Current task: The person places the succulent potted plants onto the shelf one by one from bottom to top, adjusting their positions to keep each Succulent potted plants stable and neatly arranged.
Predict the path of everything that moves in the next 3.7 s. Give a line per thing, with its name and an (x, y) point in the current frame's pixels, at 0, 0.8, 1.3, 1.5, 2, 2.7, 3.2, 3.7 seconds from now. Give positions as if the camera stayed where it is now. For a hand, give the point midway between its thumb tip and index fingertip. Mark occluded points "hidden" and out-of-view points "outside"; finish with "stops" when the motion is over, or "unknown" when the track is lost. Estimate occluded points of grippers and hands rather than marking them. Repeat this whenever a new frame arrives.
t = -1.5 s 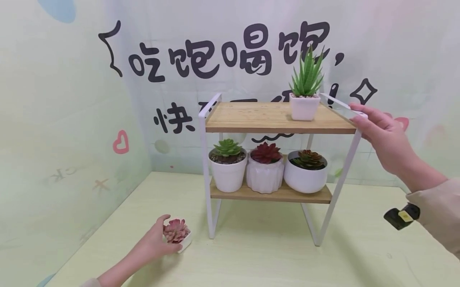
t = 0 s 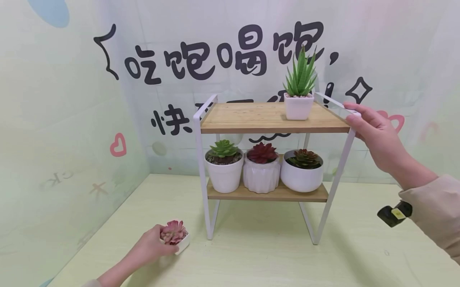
pink succulent in a square white pot: (175, 237) (187, 194) (217, 134) (228, 108) (250, 93) (254, 98) stops
left hand: (167, 240) (179, 198) (206, 140) (218, 117) (244, 100) (244, 102) (241, 101) (238, 103)

